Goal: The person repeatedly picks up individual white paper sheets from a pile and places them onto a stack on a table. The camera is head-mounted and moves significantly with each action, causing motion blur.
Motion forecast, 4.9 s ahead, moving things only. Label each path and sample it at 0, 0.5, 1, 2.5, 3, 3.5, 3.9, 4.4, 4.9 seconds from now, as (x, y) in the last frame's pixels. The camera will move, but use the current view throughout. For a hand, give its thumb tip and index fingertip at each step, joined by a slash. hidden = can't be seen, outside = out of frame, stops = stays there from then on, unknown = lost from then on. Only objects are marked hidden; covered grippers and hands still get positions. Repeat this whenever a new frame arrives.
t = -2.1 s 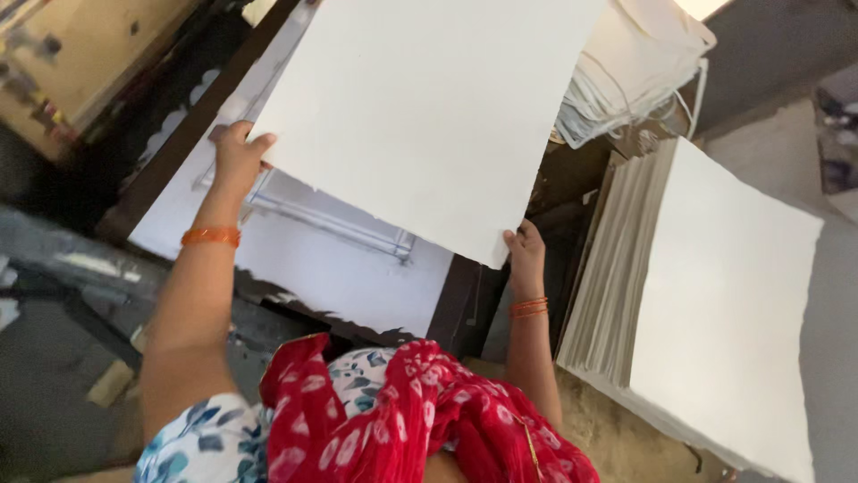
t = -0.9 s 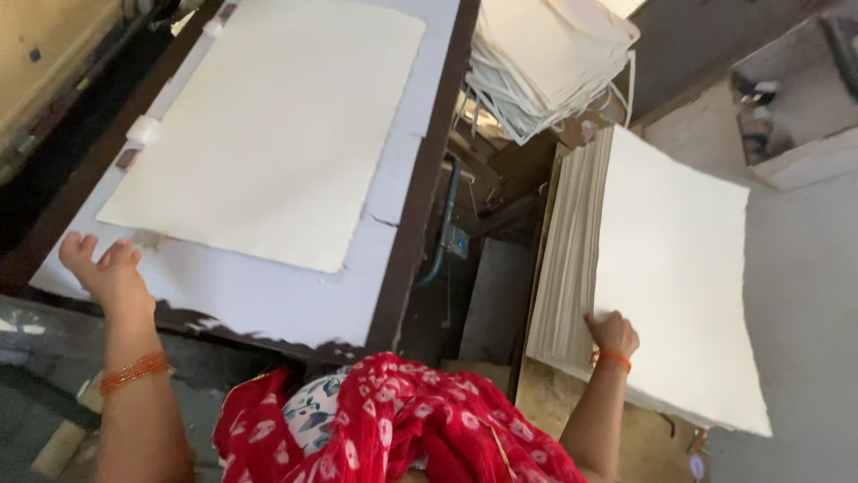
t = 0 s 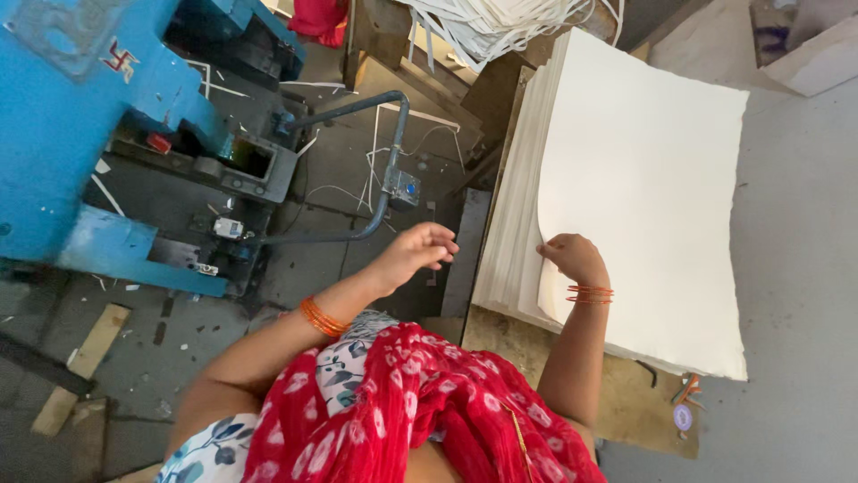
white paper sheet: (643, 201) (626, 196) (561, 207) (159, 74) stops
white paper sheet: hidden hidden (698, 249) (698, 249) (654, 209) (678, 202) (661, 191) (645, 177) (634, 163)
left hand: (442, 251)/(451, 239) (538, 287)/(550, 279) (437, 243)/(444, 235) (2, 142)/outside unknown
right hand: (541, 247)/(549, 253) (518, 243)/(531, 246) (652, 348)/(661, 354) (490, 177)/(497, 169) (557, 255)/(577, 265) (573, 247)/(587, 258) (556, 242)/(569, 250) (540, 236)/(551, 245) (539, 226)/(549, 235)

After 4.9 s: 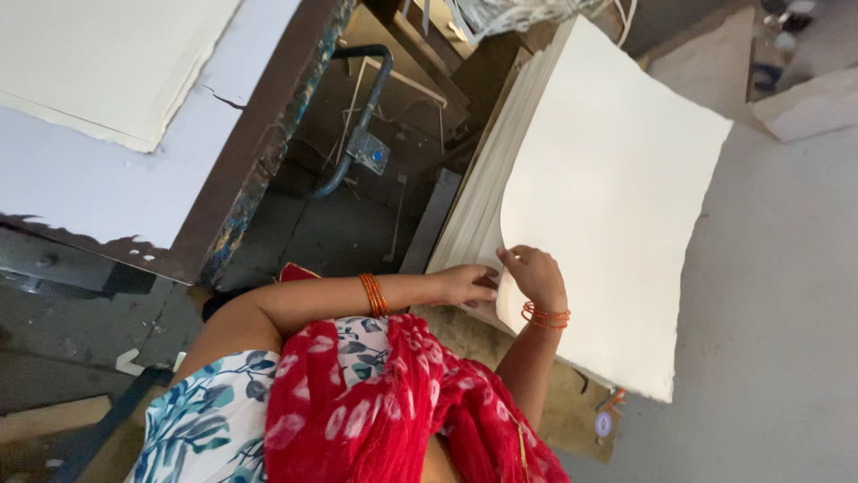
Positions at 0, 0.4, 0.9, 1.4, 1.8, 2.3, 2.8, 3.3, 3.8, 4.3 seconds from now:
white paper sheet: (603, 208) (600, 225) (599, 220) (596, 224) (602, 223) (586, 255) (587, 212) (531, 221) stops
left hand: (493, 298)/(497, 283) (493, 300)/(493, 283) (491, 299)/(492, 285) (491, 298)/(491, 283) (495, 304)/(496, 287) (492, 311)/(496, 294) (502, 301)/(506, 280) (398, 214)/(410, 205) (406, 248)/(420, 224) (416, 254)/(424, 228)
right hand: (501, 254)/(509, 263) (497, 259)/(507, 266) (495, 259)/(505, 266) (499, 258)/(507, 265) (503, 261)/(506, 268) (510, 262)/(510, 270) (522, 278)/(523, 276) (560, 355)/(574, 357) (590, 365)/(606, 365) (609, 358)/(613, 359)

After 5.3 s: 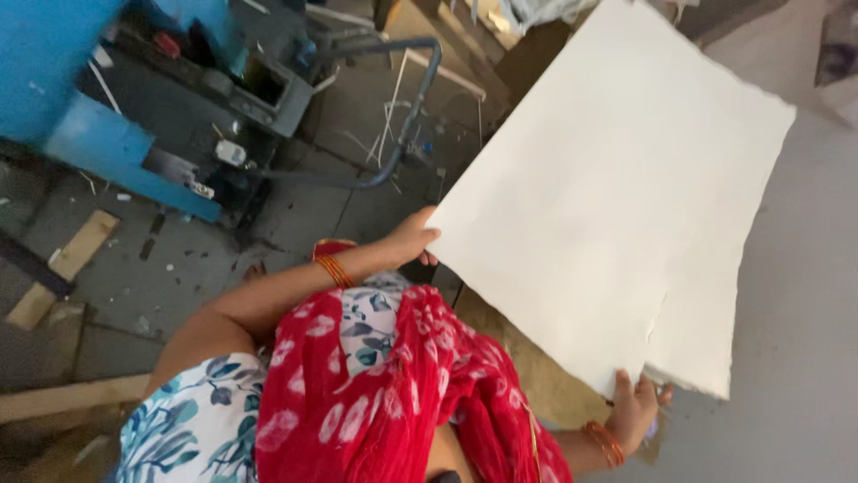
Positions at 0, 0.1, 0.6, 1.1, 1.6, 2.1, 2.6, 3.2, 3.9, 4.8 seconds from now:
white paper sheet: (583, 201) (579, 212) (469, 55) outside (188, 7) outside stops
white paper sheet: (711, 282) (711, 282) (711, 282) (711, 282) (711, 282) (711, 282) (631, 235) (640, 223) (748, 211) outside
left hand: (440, 230)/(448, 219) (437, 226)/(448, 211) (268, 149)/(282, 99) (25, 34)/(8, 38) (4, 97)/outside outside (176, 172)/(179, 137) (504, 289)/(512, 279) (528, 276)/(536, 263) (83, 50)/(94, 14)
right hand: (625, 373)/(633, 367) (625, 365)/(636, 356) (535, 245)/(542, 222) (352, 128)/(351, 113) (312, 166)/(314, 150) (543, 225)/(567, 239) (554, 251)/(571, 263) (544, 252)/(547, 258) (563, 246)/(560, 244) (437, 153)/(449, 130)

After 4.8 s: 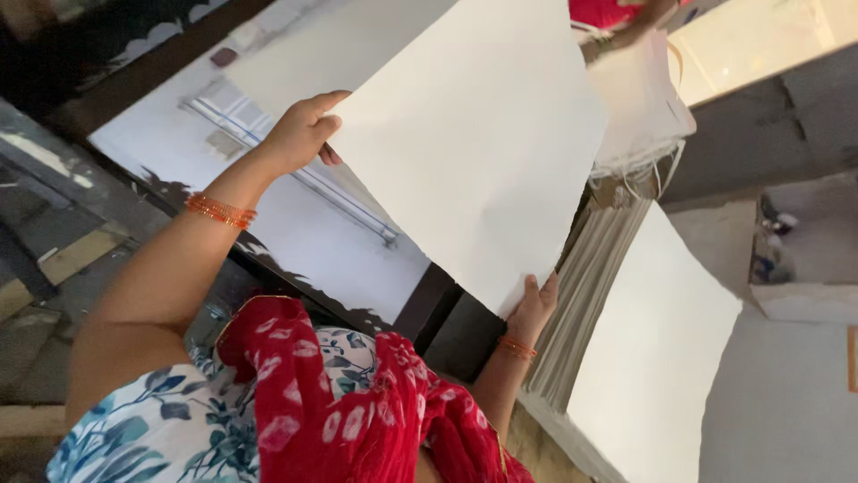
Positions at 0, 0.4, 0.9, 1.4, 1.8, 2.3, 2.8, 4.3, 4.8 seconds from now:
white paper sheet: (476, 141) (372, 92) (361, 90) hidden hidden hidden hidden (644, 84) (644, 84)
white paper sheet: (650, 356) (650, 356) (650, 356) (690, 375) (691, 412) (685, 433) (693, 408) (392, 84) (255, 7)
left hand: (335, 118)/(351, 95) (208, 106)/(193, 102) (158, 99)/(140, 87) (239, 125)/(211, 80) (506, 325)/(518, 312) (549, 388)/(553, 385) (562, 408)/(559, 395) (215, 80)/(196, 72) unknown
right hand: (530, 275)/(543, 261) (427, 213)/(437, 200) (538, 276)/(549, 273) (577, 383)/(581, 393) (569, 389)/(573, 397) (556, 377)/(570, 387) (571, 382)/(575, 384) (457, 216)/(459, 207) (588, 348)/(611, 358)

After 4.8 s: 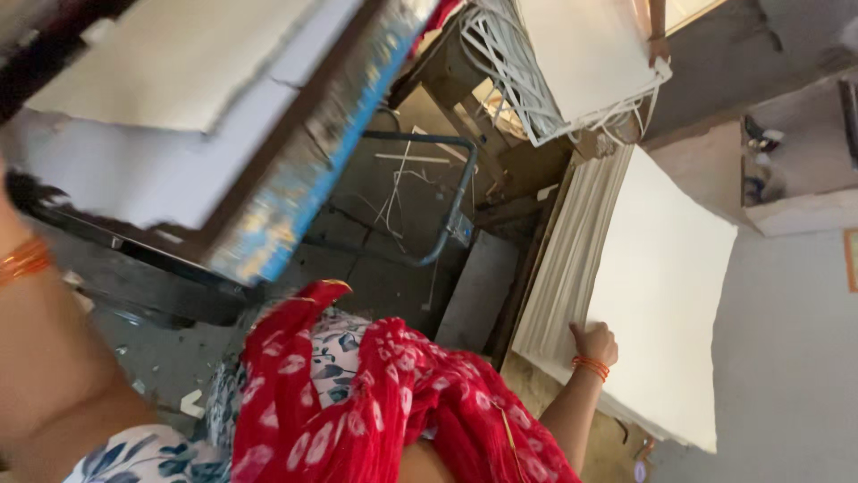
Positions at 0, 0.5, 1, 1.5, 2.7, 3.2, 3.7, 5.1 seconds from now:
white paper sheet: (660, 288) (705, 356) (707, 367) (685, 330) (335, 97) (282, 92) stops
white paper sheet: hidden hidden hidden hidden (631, 296) (648, 302) (666, 312) (661, 343)
right hand: (572, 316)/(596, 321) (581, 364)/(584, 366) (577, 356)/(580, 356) (601, 363)/(602, 357) (422, 204)/(423, 194) (564, 303)/(588, 312) (573, 327)/(584, 335) (570, 323)/(579, 335)

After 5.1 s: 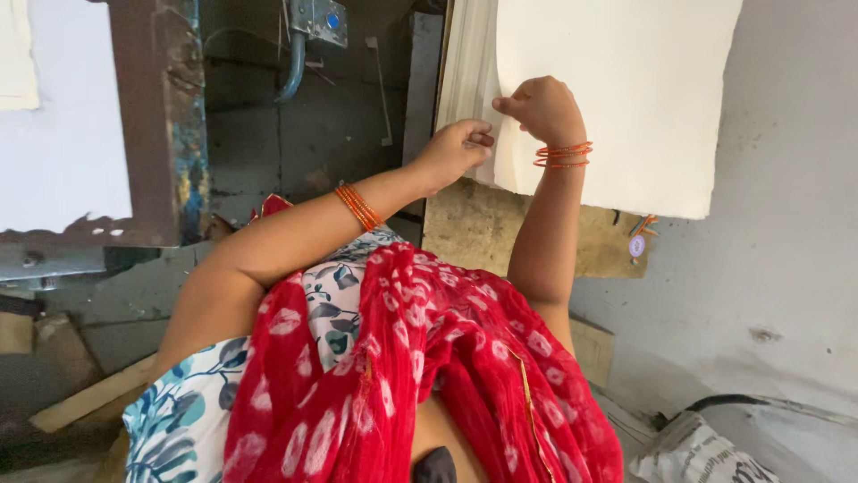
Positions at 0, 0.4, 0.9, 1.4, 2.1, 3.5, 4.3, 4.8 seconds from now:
white paper sheet: (617, 87) (586, 86) (580, 79) (586, 64) (580, 42) outside outside outside
left hand: (487, 152)/(491, 130) (481, 145)/(496, 135) (479, 140)/(488, 133) (480, 135)/(490, 132) (478, 128)/(477, 119) outside outside outside
right hand: (498, 104)/(515, 115) (482, 171)/(493, 121) (486, 177)/(493, 140) (493, 164)/(494, 142) (462, 170)/(494, 136) outside (531, 155)/(529, 152) (488, 87)/(507, 91)

